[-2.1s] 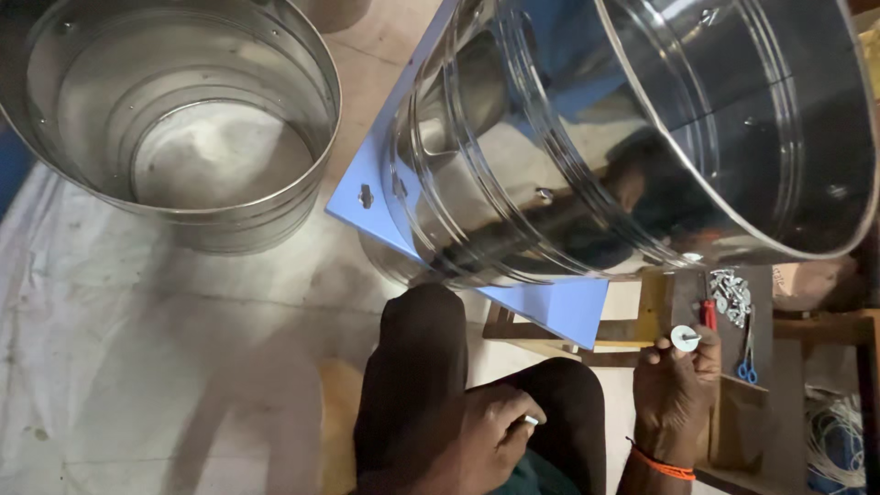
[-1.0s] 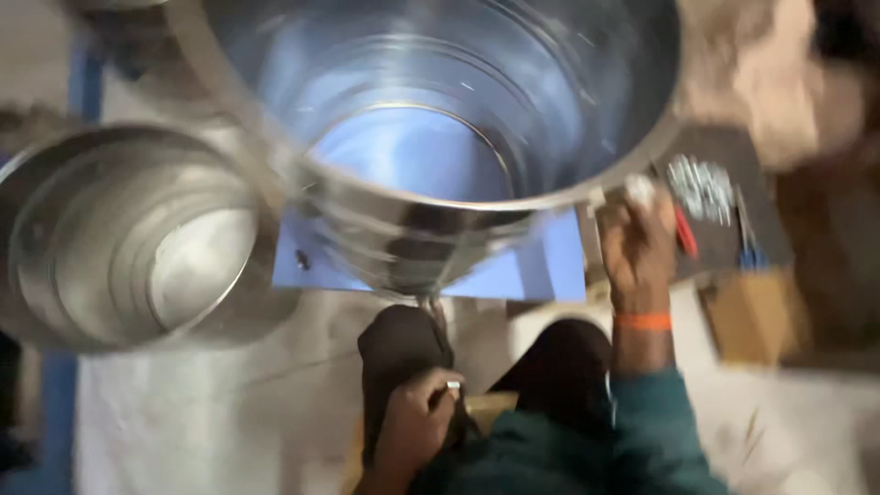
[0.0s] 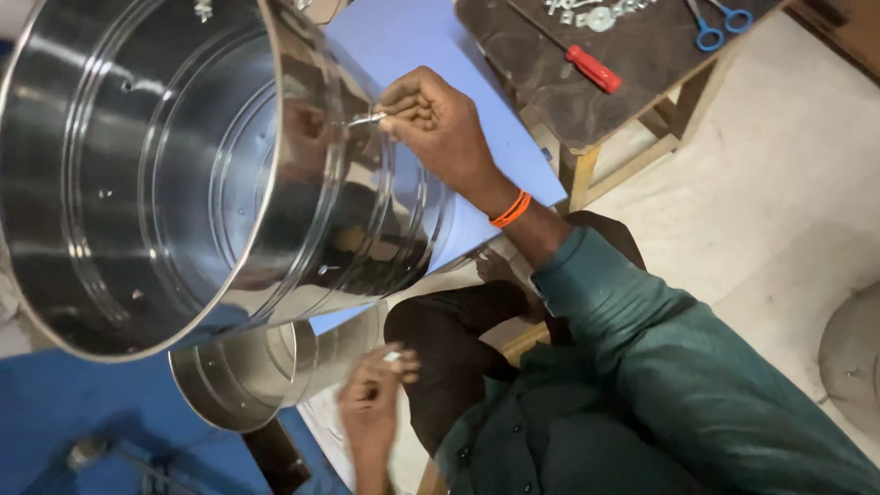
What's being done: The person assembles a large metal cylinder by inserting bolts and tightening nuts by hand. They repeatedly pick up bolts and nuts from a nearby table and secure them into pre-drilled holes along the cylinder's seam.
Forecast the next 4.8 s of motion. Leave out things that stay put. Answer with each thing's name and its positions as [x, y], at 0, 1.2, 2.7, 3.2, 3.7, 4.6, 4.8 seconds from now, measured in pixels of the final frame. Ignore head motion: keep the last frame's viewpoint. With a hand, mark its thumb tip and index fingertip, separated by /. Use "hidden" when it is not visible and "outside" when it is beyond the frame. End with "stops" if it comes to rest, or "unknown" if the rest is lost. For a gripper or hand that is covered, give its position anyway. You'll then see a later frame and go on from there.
steel bolt with round washer: [371, 118] [339, 142] [330, 146] [327, 147] [345, 138] stops
left hand: [395, 357]/[400, 350] [335, 153]/[330, 133] [321, 156]/[323, 145] [323, 151]/[325, 144] [334, 148]/[330, 133] [323, 143]/[314, 119] [309, 110]/[318, 94]
right hand: [384, 121]/[387, 102] [343, 143]/[346, 135] [332, 155]/[350, 137] [322, 149]/[345, 141] [349, 133]/[349, 129] [348, 138]/[351, 136] [348, 137]/[352, 136]

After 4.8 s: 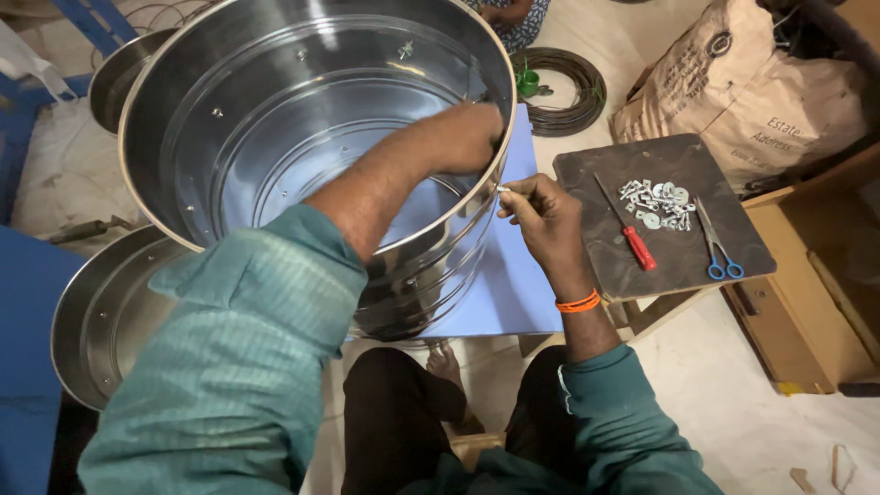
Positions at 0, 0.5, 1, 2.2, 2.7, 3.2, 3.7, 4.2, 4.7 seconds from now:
left hand: [494, 158]/[499, 151] [490, 174]/[488, 160] [484, 189]/[481, 172] [482, 146]/[488, 147] [488, 142]/[499, 134] [488, 189]/[484, 181] [485, 185]/[488, 169] [490, 185]/[489, 172] [481, 185]/[482, 171]
right hand: [506, 191]/[507, 193] [506, 190]/[505, 192] [505, 190]/[506, 192] [505, 191]/[506, 192] [504, 190]/[507, 191] [505, 187]/[508, 198] [506, 195]/[520, 178] [503, 182]/[510, 201] [501, 185]/[511, 187]

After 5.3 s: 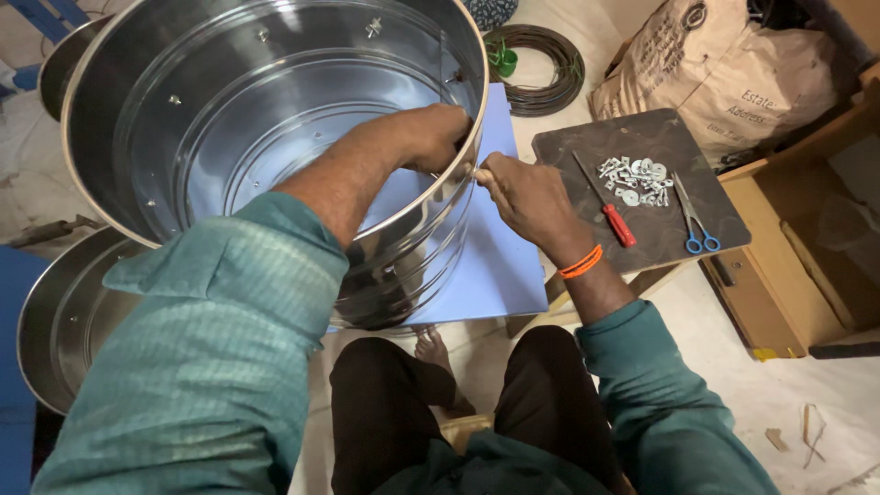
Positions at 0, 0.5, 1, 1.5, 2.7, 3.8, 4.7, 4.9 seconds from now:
large shiny steel cylinder: [289, 138] [289, 138] [315, 153] [381, 157] [313, 174] stops
left hand: [459, 177]/[461, 160] [468, 146]/[467, 127] [203, 232]/[203, 256] [383, 232]/[356, 226] [454, 398]/[464, 381] [456, 399]/[465, 389] [457, 372]/[465, 382] [457, 371]/[465, 380]
right hand: [479, 172]/[493, 179] [505, 157]/[484, 188] [474, 282]/[470, 289] [590, 258]/[590, 249] [644, 226]/[648, 218] [641, 229]/[651, 225] [610, 200]/[631, 193] [610, 201]/[628, 192]

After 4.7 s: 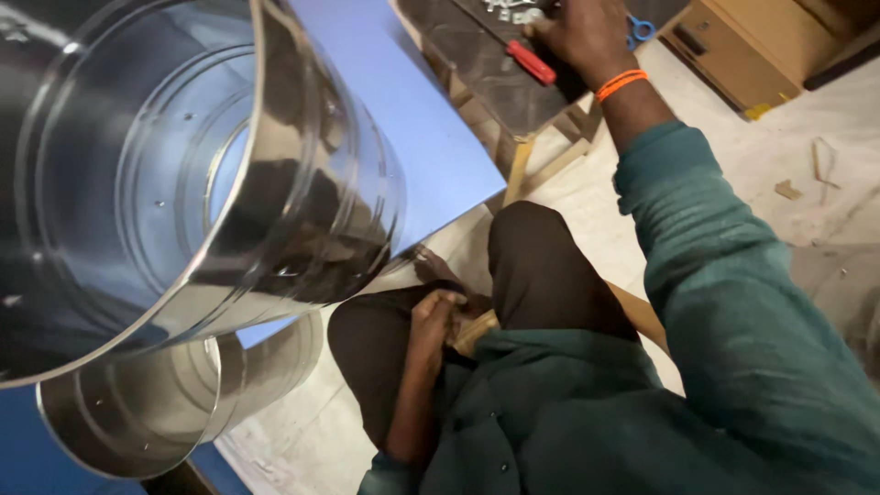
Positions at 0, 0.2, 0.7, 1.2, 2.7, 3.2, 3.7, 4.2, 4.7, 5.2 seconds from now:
steel bolt: hidden hidden hidden hidden [470, 265] [468, 275] [459, 290] [459, 295] [455, 298] [464, 291]
round metal washer: hidden hidden hidden [561, 30] [468, 283] [465, 284] [469, 290] [464, 296] [461, 296] [466, 289]
left hand: [449, 297]/[461, 302] [450, 295]/[462, 299] [455, 295]/[464, 299] [459, 290]/[469, 293] [462, 289]/[465, 288] [461, 289]/[466, 286] [468, 292]/[470, 293] [461, 291]/[468, 290] [460, 289]/[466, 289] [461, 288]/[469, 282]
right hand: [532, 27]/[555, 4] [534, 28]/[551, 5] [557, 13]/[570, 5] [554, 37]/[574, 7] [467, 274]/[458, 267] [466, 277]/[466, 272] [464, 291]/[464, 283] [463, 295]/[460, 290] [460, 302]/[455, 292] [472, 298]/[467, 285]

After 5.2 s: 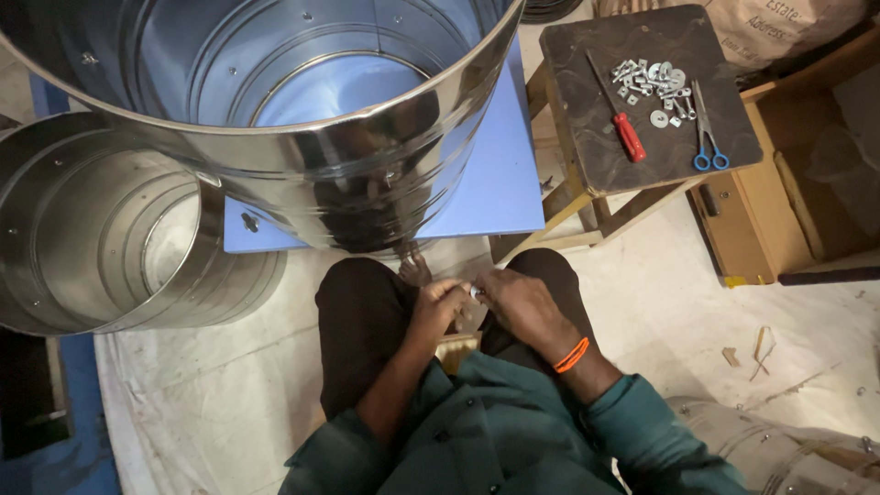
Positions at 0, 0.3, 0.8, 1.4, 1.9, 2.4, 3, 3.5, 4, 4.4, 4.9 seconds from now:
steel bolt: [477, 290] [486, 245] [521, 69] [508, 70] [514, 74] [520, 69] [512, 66] [513, 72] [515, 71] [524, 70] [519, 75]
round metal washer: [473, 292] [493, 250] [530, 72] [513, 72] [519, 78] [525, 71] [515, 67] [516, 73] stops
small square nut: hidden hidden [401, 299] [436, 276] hidden hidden hidden hidden hidden hidden hidden
left hand: [464, 290]/[473, 289] [449, 284]/[457, 262] [406, 299]/[411, 277] [438, 282]/[455, 267] outside [505, 67]/[511, 51] [491, 72]/[493, 61] [485, 77]/[483, 69] [492, 84]/[492, 57] [486, 77]/[490, 54] [489, 77]/[498, 56]
right hand: [481, 300]/[483, 286] [493, 246]/[493, 248] [536, 76]/[536, 67] [515, 77]/[524, 66] [521, 80]/[527, 71] [529, 73]/[533, 62] [521, 72]/[528, 67] [522, 72]/[527, 71] [520, 80]/[526, 71] [532, 82]/[537, 71] [523, 86]/[536, 88]

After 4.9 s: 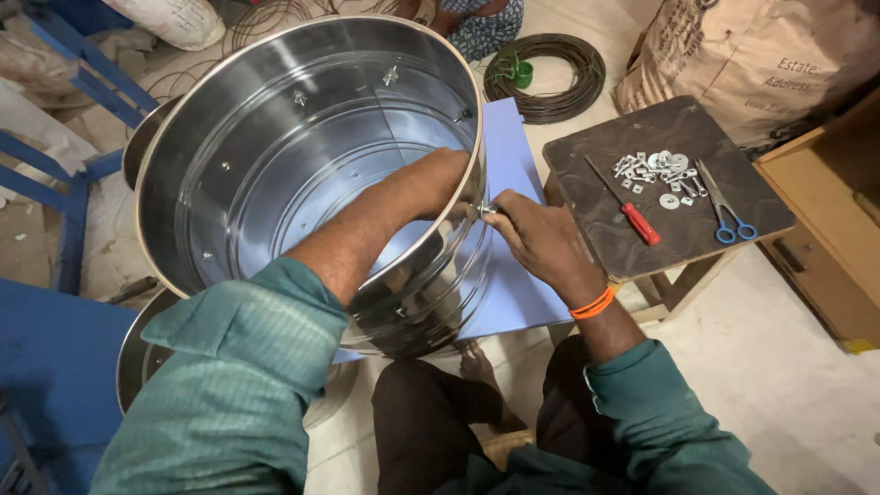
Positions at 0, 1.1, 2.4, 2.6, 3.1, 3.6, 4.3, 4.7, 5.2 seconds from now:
left hand: [467, 211]/[472, 193] [471, 213]/[473, 201] [472, 172]/[474, 170] [475, 210]/[470, 203] [475, 165]/[478, 159] [471, 204]/[470, 184] [471, 183]/[472, 172] [472, 193]/[467, 179] [473, 207]/[476, 192]

